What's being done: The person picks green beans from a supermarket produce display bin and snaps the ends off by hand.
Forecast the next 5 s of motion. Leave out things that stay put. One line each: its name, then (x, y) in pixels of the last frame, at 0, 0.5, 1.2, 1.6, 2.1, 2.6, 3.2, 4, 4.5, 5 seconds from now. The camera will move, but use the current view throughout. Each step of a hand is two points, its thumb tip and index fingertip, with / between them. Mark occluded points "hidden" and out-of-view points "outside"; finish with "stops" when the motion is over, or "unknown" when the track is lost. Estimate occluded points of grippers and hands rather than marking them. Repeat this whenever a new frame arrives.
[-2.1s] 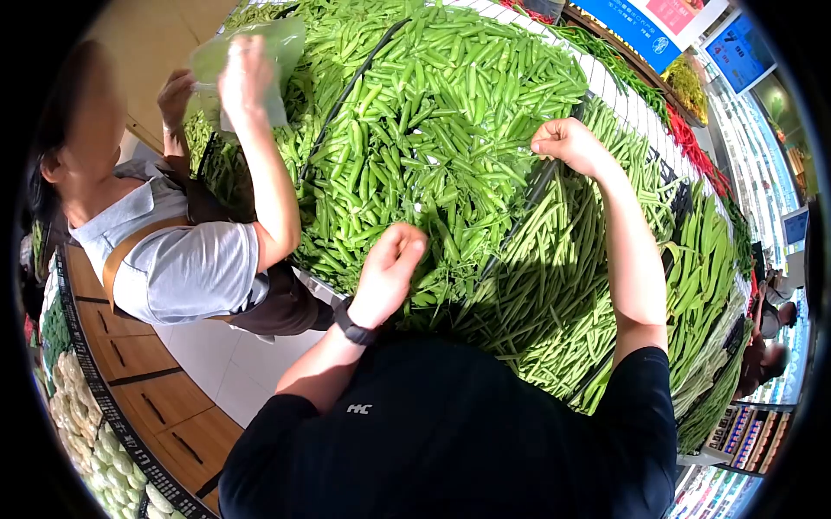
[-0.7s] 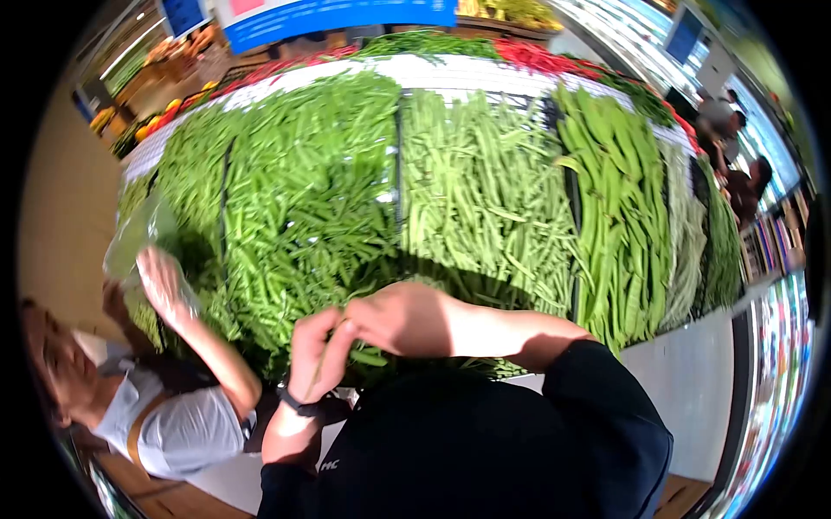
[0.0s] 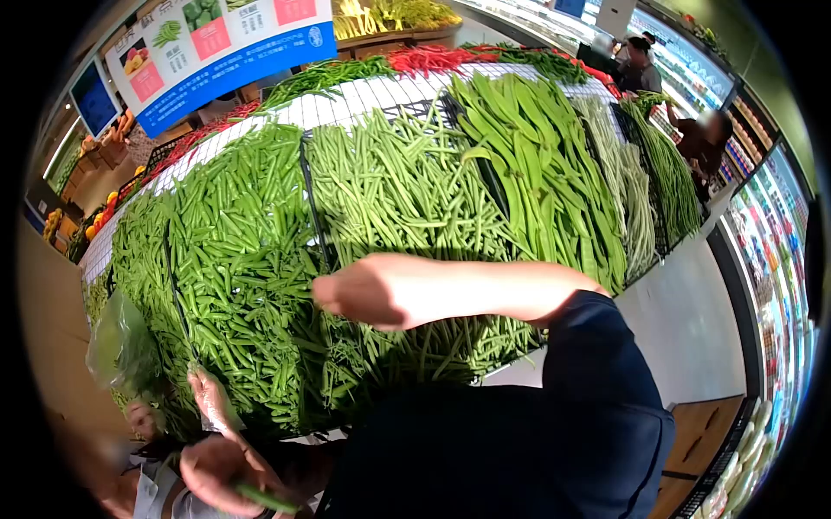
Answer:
green pea pod: (265, 498) hidden hidden (371, 317) hidden hidden hidden hidden hidden hidden
bunch of thin green stems: (283, 432) (298, 421) (289, 476) (244, 458) (266, 439) (266, 440) (263, 395) (280, 415) (275, 363) (314, 406)
green pea pod: hidden hidden hidden hidden hidden hidden hidden hidden (280, 318) (303, 365)
left hand: (186, 465)/(214, 467) (305, 390)/(290, 410) (310, 445)/(314, 455) (246, 426)/(260, 429) (286, 429)/(279, 423) (269, 413)/(283, 426) (275, 399)/(282, 401) (288, 404)/(286, 400) (277, 343)/(272, 345) (310, 378)/(303, 390)
right hand: (330, 303)/(356, 320) (331, 409)/(327, 395) (346, 466)/(359, 448) (338, 318)/(336, 324) (246, 159)/(248, 147) (214, 169)/(218, 147) (265, 258)/(265, 256) (305, 253)/(292, 252) (291, 318)/(277, 312) (315, 383)/(317, 378)

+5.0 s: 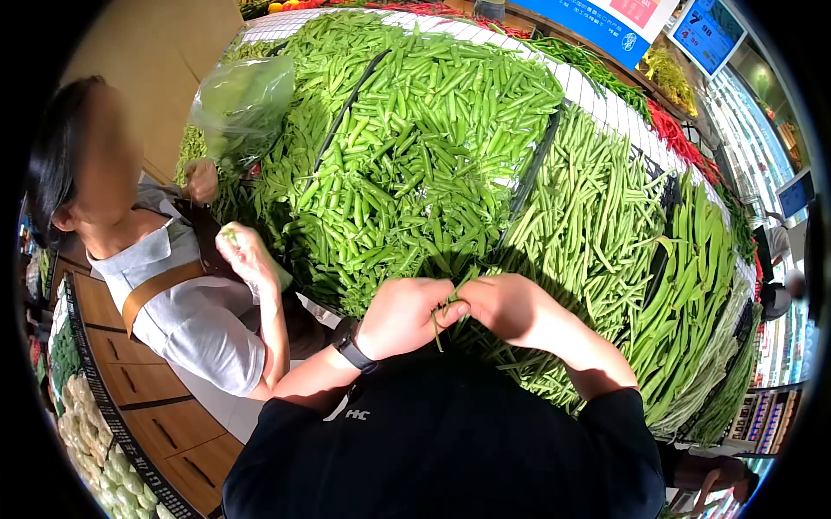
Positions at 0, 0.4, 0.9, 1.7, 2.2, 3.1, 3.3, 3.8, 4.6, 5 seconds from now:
bunch of thin green stems: (438, 326) (404, 324) (362, 261) (367, 284) (362, 286) (364, 285) (366, 282) (356, 277) (425, 288) (416, 349)
left hand: (461, 301)/(438, 303) (445, 296)/(434, 316) (390, 248)/(413, 250) (377, 264)/(390, 274) (372, 265)/(386, 295) (378, 264)/(385, 292) (380, 262)/(384, 291) (371, 257)/(382, 281) (457, 262)/(450, 260) (446, 348)/(432, 347)
right hand: (462, 309)/(464, 305) (449, 312)/(449, 307) (466, 66)/(466, 63) (478, 120)/(481, 118) (453, 125)/(450, 121) (459, 63)/(467, 59) (427, 119)/(417, 112) (441, 168)/(439, 157) (450, 286)/(448, 256) (449, 357)/(456, 350)

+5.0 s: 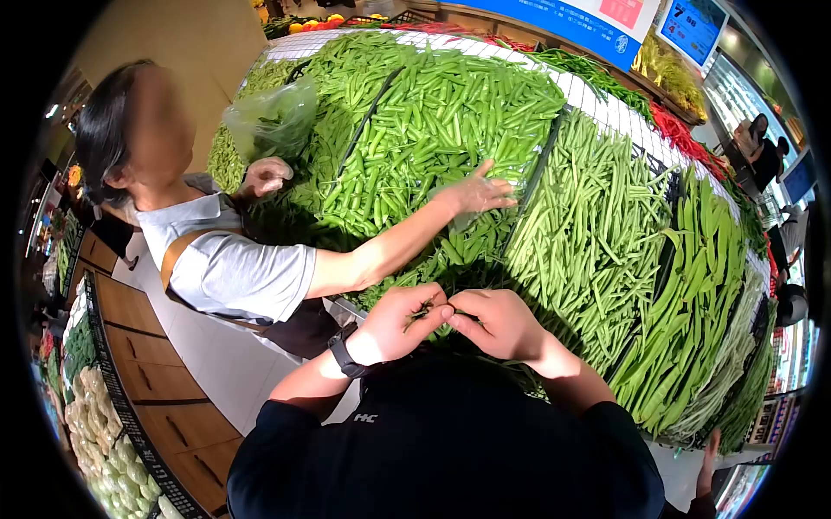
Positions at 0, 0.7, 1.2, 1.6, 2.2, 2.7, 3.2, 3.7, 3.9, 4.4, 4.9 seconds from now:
bunch of thin green stems: (422, 313) (412, 327) (380, 301) (353, 279) (392, 261) (439, 246) (419, 231) (393, 229) (399, 214) (425, 260) (416, 279)
left hand: (449, 312)/(436, 312) (441, 311)/(428, 311) (435, 342)/(420, 347) (389, 266)/(401, 273) (419, 250)/(414, 246) (470, 245)/(454, 229) (451, 223)/(456, 221) (426, 224)/(427, 205) (417, 207)/(427, 199) (457, 235)/(450, 238) (453, 263)/(445, 274)
right hand: (453, 321)/(459, 316) (440, 320)/(450, 320) (448, 340)/(457, 343) (511, 165)/(510, 149) (497, 188)/(499, 190) (470, 242)/(469, 229) (470, 206)/(468, 190) (471, 236)/(471, 218) (475, 227)/(476, 207) (471, 251)/(479, 241) (453, 275)/(462, 267)

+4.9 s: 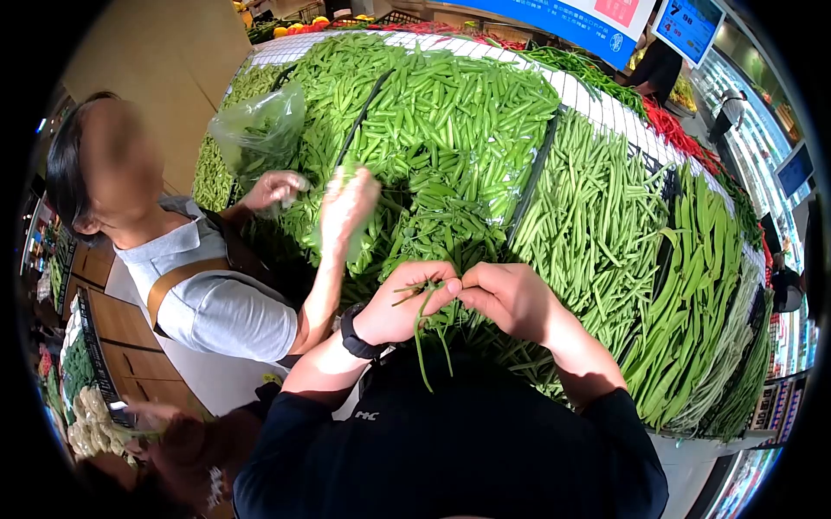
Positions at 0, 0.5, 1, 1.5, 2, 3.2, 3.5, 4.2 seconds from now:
bunch of thin green stems: (423, 305) (282, 347) (371, 266) (396, 271) (410, 266) (365, 305) hidden hidden
left hand: (461, 287)/(452, 297) (332, 316)/(337, 326) (383, 231)/(384, 242) (424, 233)/(424, 237) (440, 265)/(426, 247) (403, 293)/(395, 291) (419, 74)/(433, 85) (513, 209)/(517, 203)
right hand: (461, 299)/(470, 291) (524, 190)/(537, 198) (395, 216)/(390, 209) (455, 251)/(444, 247) (448, 261)/(439, 248) (678, 235)/(665, 259) (593, 236)/(591, 265) (530, 183)/(511, 184)

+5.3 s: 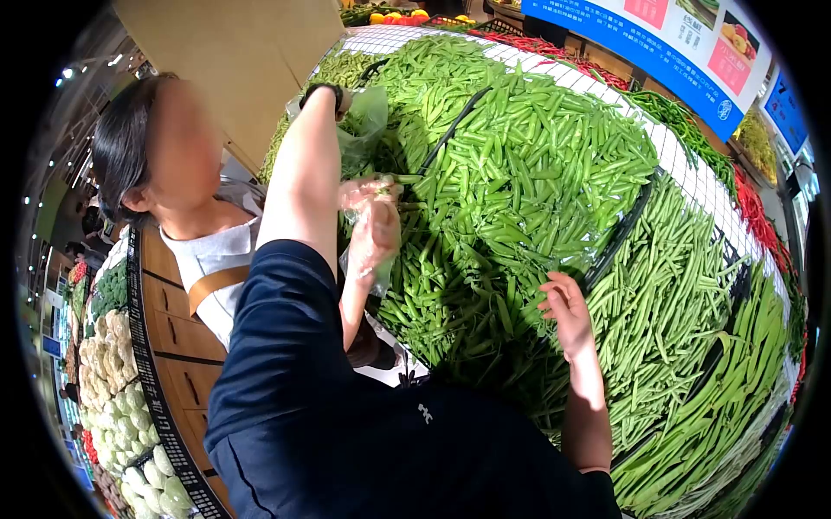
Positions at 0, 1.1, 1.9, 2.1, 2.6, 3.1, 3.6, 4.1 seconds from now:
green pea pod: hidden hidden hidden hidden (581, 305) (563, 385) (561, 395) hidden
left hand: (342, 113)/(337, 114) (476, 148)/(477, 134) (535, 292)/(546, 285) (536, 288)/(543, 279) (579, 285)/(575, 278) (547, 371)/(543, 366) (533, 384)/(524, 380) (526, 376)/(513, 372)
right hand: (552, 293)/(549, 275) (570, 231)/(581, 232) (570, 301)/(571, 296) (581, 283)/(579, 282) (623, 309)/(632, 287) (551, 384)/(584, 384) (545, 388)/(571, 388) (534, 389)/(540, 389)

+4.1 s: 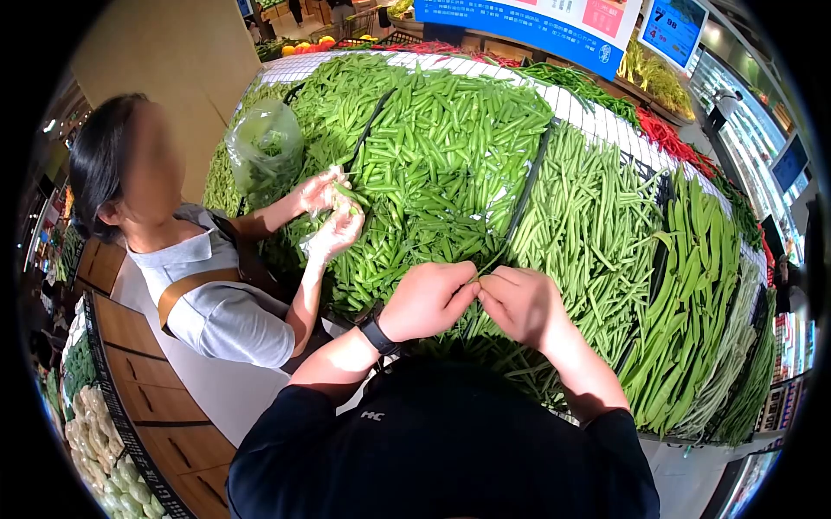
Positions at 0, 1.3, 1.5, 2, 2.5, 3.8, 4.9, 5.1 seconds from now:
left hand: (474, 285)/(462, 286) (384, 267)/(390, 261) (396, 242)/(387, 236) (465, 265)/(450, 271) (454, 288)/(443, 296) (393, 287)/(400, 279) (457, 245)/(454, 243) (473, 283)/(463, 283)
right hand: (486, 294)/(491, 292) (421, 107)/(426, 109) (441, 129)/(445, 132) (470, 286)/(473, 268) (461, 300)/(470, 298) (466, 222)/(478, 224) (482, 238)/(485, 231) (475, 291)/(481, 283)

